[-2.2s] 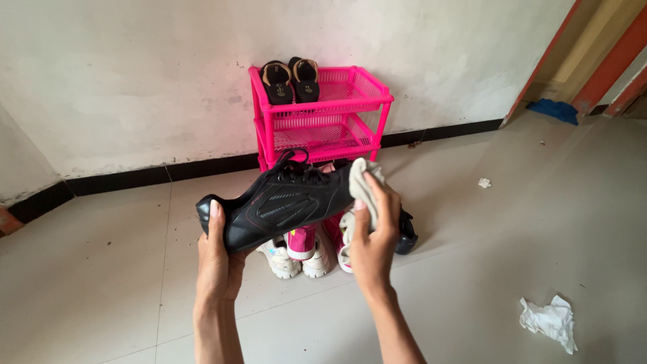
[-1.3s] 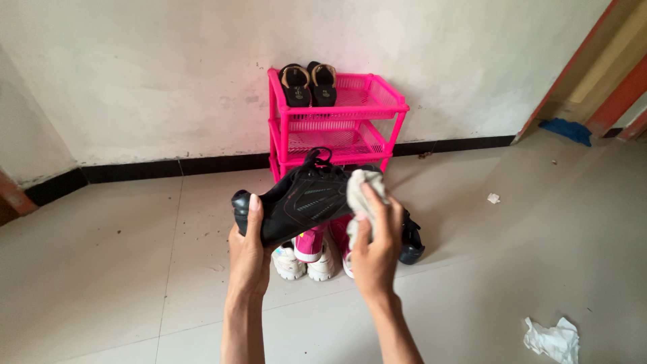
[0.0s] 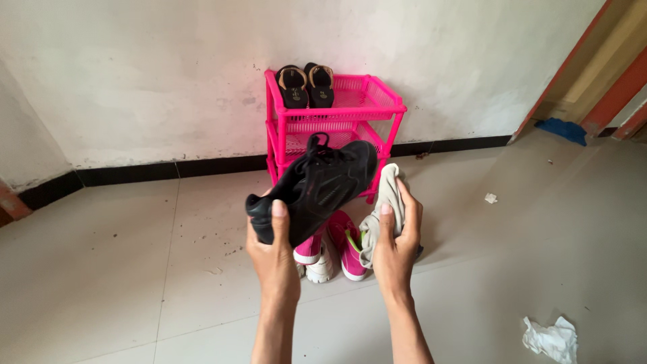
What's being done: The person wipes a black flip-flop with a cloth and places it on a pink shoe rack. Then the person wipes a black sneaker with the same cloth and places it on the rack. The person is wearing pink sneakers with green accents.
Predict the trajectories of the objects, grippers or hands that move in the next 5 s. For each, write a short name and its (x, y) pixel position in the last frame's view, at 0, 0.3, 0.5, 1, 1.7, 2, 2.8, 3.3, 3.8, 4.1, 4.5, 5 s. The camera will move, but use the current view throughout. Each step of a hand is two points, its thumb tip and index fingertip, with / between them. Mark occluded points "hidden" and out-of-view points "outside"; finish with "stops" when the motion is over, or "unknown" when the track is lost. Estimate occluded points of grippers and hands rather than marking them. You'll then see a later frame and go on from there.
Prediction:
black lace-up sneaker: (313, 192) (317, 188) (300, 184) (309, 183) (360, 175) (351, 180) (281, 195) (258, 192) (260, 193) (264, 194) stops
off-white wiping cloth: (385, 207) (354, 203) (322, 212) (344, 201) (370, 252) (381, 273) (358, 251) (349, 210) (370, 226) (371, 210) (344, 208) (374, 214)
left hand: (277, 203)/(276, 190) (308, 207)/(285, 194) (298, 202)/(269, 189) (338, 214)/(281, 189) (386, 260)/(378, 193) (312, 199)/(308, 191) (289, 197)/(282, 197) (291, 205)/(284, 196) (284, 204)/(279, 188) (291, 205)/(275, 187) (295, 207)/(288, 197) (297, 205)/(277, 185)
right hand: (386, 206)/(394, 182) (356, 213)/(364, 186) (322, 228)/(326, 198) (348, 216)/(352, 182) (393, 213)/(384, 179) (395, 214)/(380, 182) (384, 205)/(377, 181) (328, 225)/(332, 201) (382, 205)/(386, 181) (362, 213)/(377, 186) (335, 219)/(346, 192) (371, 209)/(383, 185)

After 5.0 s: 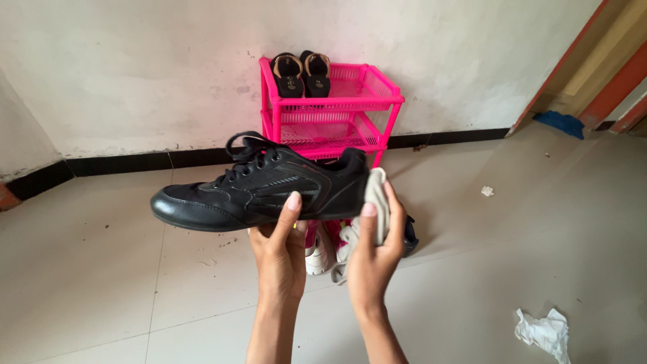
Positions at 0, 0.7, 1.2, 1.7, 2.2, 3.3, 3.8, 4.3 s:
black lace-up sneaker: (263, 188) (278, 194) (279, 192) (277, 204) (242, 206) (296, 228) (300, 192) (334, 165)
off-white wiping cloth: (372, 210) (361, 198) (298, 209) (338, 203) (295, 210) (286, 186) (390, 193) (392, 168)
left hand: (293, 201)/(272, 179) (228, 211)/(270, 179) (216, 225)/(267, 189) (223, 224)/(254, 187) (163, 251)/(203, 183) (237, 240)/(286, 198) (221, 188)/(283, 163) (268, 147)/(330, 139)
right hand: (369, 205)/(381, 181) (354, 205)/(364, 178) (295, 229)/(299, 197) (328, 214)/(336, 185) (296, 228)/(290, 200) (288, 198)/(276, 172) (366, 212)/(370, 159) (373, 191)/(378, 172)

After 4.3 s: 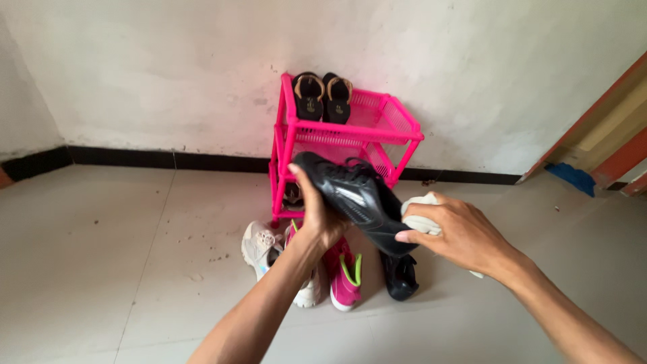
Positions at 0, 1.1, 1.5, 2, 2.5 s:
black lace-up sneaker: (356, 200) (388, 100) (384, 106) (385, 102) (387, 99)
off-white wiping cloth: (422, 214) (408, 113) (398, 108) (400, 115) (365, 131)
left hand: (288, 170)/(354, 170) (355, 122)/(339, 104) (354, 118)/(339, 90) (360, 104)/(336, 83) (325, 117)/(299, 93)
right hand: (398, 238)/(404, 216) (396, 117)/(404, 110) (390, 117)/(396, 108) (385, 129)/(399, 115) (333, 101)/(360, 112)

